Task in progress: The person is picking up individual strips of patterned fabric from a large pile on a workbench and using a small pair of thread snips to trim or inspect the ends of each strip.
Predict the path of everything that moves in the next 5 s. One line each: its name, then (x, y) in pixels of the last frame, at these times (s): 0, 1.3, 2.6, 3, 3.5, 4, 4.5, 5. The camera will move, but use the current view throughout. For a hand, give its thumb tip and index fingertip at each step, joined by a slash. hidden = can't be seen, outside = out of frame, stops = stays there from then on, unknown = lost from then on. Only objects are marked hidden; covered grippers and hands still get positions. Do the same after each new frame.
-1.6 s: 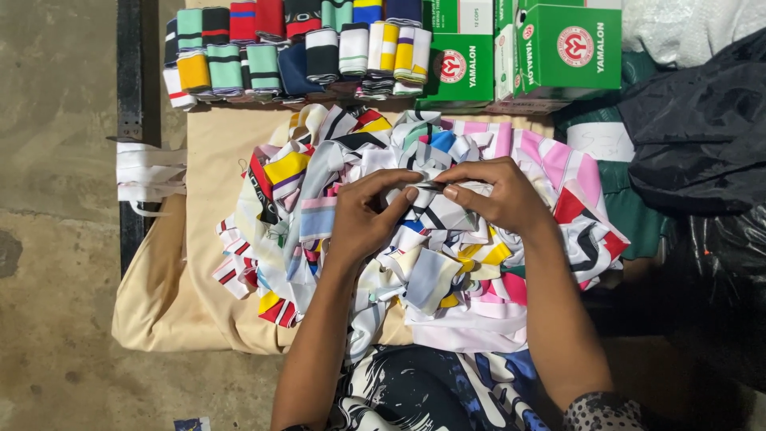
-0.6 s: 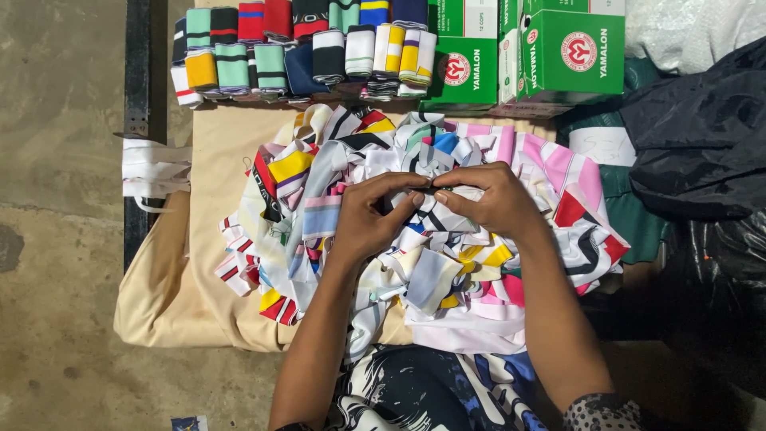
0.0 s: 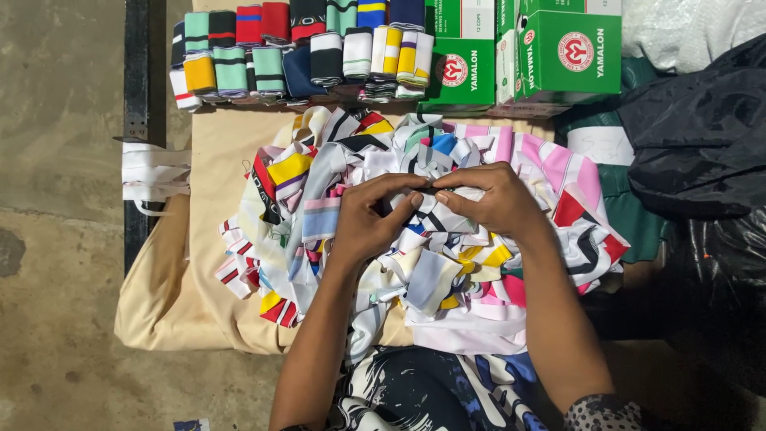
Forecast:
small dark thread snips: (436, 189) (452, 185) (464, 171) (453, 177) (457, 177) (463, 169) (462, 176) (455, 183)
white fabric strip with black stripes: (436, 211) (433, 207) (428, 210) (409, 200) (413, 201) (422, 198) (421, 200) (426, 204)
left hand: (418, 198)/(424, 183) (422, 201)/(419, 188) (415, 210)/(403, 207) (410, 194)/(410, 165) (415, 197)/(411, 192) (401, 184)/(389, 177) (401, 190)/(403, 174) (413, 197)/(414, 182)
right hand: (442, 194)/(432, 187) (439, 192)/(439, 183) (443, 183)/(447, 171) (436, 192)/(434, 183) (436, 200)/(434, 184) (451, 182)/(444, 170) (448, 188)/(448, 174) (457, 184)/(443, 177)

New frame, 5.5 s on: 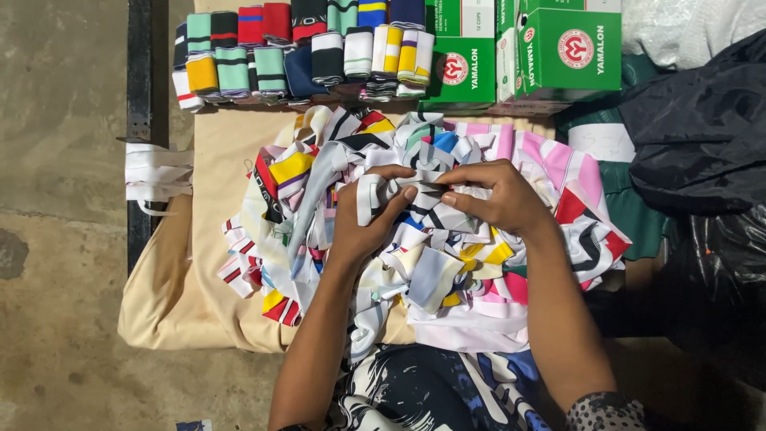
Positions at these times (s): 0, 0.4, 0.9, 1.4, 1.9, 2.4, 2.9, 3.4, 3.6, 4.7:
small dark thread snips: (440, 184) (436, 189) (434, 192) (435, 189) (435, 190) (436, 191) (441, 190) (442, 178) (447, 176) (455, 173)
left hand: (412, 189)/(412, 170) (415, 197)/(419, 181) (421, 203)/(424, 186) (420, 199)/(424, 183) (419, 201)/(426, 184) (422, 202)/(426, 186) (413, 197)/(413, 186) (429, 211)/(418, 180) (416, 196)/(409, 182) (413, 191)/(399, 199)

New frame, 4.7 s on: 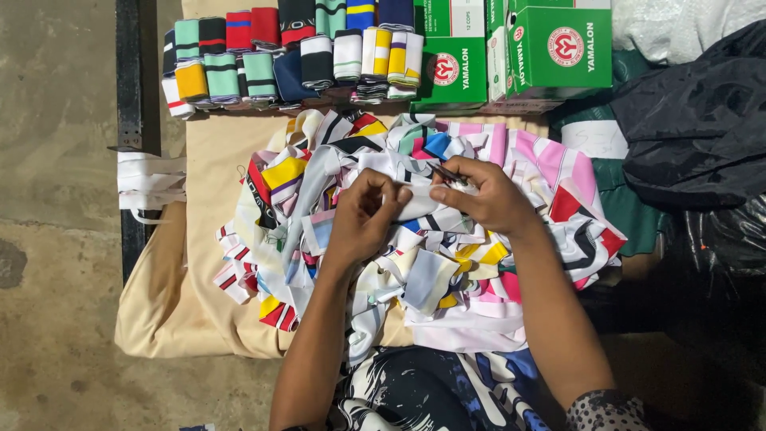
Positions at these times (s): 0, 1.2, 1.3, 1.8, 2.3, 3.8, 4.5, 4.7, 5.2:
small dark thread snips: (448, 174) (445, 188) (438, 188) (435, 188) (427, 190) stops
left hand: (405, 193)/(392, 202) (414, 198)/(419, 186) (412, 197)/(415, 185) (413, 195)/(414, 181) (416, 198)/(418, 179) (422, 200)/(422, 183) stops
right hand: (432, 189)/(435, 186) (452, 188)/(433, 183) (450, 192)/(427, 183) (449, 192)/(429, 187) (437, 195)/(425, 189) stops

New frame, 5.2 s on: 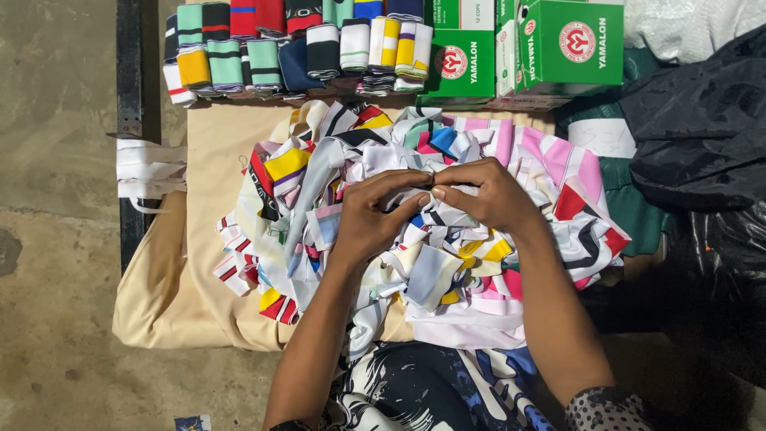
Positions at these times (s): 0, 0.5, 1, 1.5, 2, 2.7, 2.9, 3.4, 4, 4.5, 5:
small dark thread snips: (431, 186) (431, 185) (431, 186) (434, 187) (440, 168) (498, 153) (472, 147) (459, 146) (465, 144) (438, 195) (439, 182)
white fabric strip with black stripes: (437, 208) (438, 209) (438, 209) (437, 206) (427, 202) (435, 198) (425, 193) (430, 196) (427, 191) (430, 201) (432, 201)
left hand: (428, 197)/(430, 178) (429, 197)/(430, 174) (430, 197)/(433, 178) (429, 197)/(428, 169) (399, 180)/(410, 161) (412, 189)/(396, 200) (397, 178)/(365, 195) (404, 184)/(413, 168) (403, 178)/(406, 168) (415, 185)/(412, 170) (409, 181)/(413, 170)
right hand: (442, 190)/(428, 190) (440, 189)/(427, 191) (438, 191)/(425, 194) (444, 188)/(430, 187) (428, 186)/(429, 177) (476, 177)/(479, 177) (452, 166)/(456, 168) (440, 163)/(442, 159) (453, 159)/(439, 146) (444, 194)/(425, 197) (448, 181)/(430, 183)

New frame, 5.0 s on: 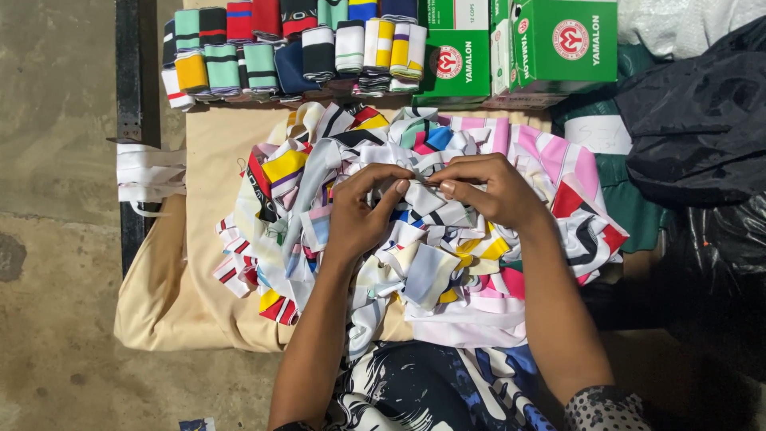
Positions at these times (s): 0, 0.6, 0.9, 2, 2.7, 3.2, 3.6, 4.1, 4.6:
left hand: (406, 183)/(409, 172) (412, 190)/(413, 172) (419, 195)/(413, 174) stops

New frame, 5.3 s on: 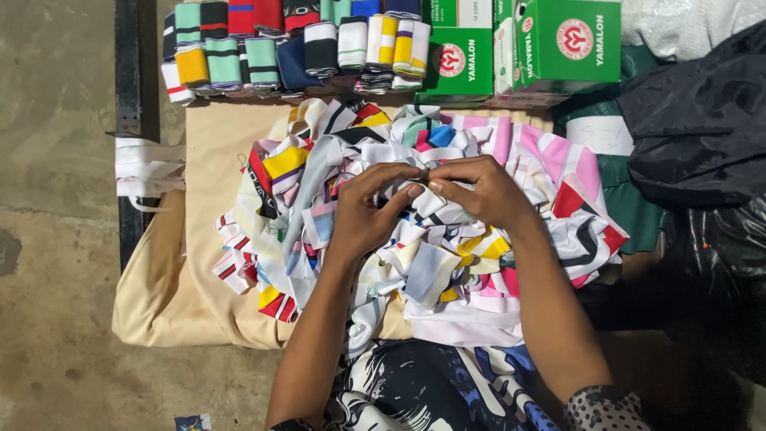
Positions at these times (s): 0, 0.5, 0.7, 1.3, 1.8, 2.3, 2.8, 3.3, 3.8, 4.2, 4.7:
small dark thread snips: (426, 180) (427, 179) (426, 181) (427, 183) (429, 188) (438, 164) (456, 152) (463, 147) (458, 153) (458, 146) (439, 179)
left hand: (418, 187)/(419, 168) (417, 191)/(423, 170) (418, 193)/(424, 173) (417, 195)/(425, 175) (410, 190)/(420, 171) (401, 179)/(404, 148) (402, 178)/(401, 171) (402, 185)/(413, 168) (414, 194)/(411, 184) (419, 198)/(415, 189) (416, 188)/(412, 181)
right hand: (436, 181)/(422, 184) (437, 182)/(425, 186) (436, 181)/(424, 185) (436, 183)/(427, 189) (437, 185)/(427, 190) (425, 187)/(421, 170) (439, 172)/(442, 166) (440, 167)/(442, 163) (440, 173)/(440, 169) (443, 158)/(438, 150) (449, 184)/(425, 183)

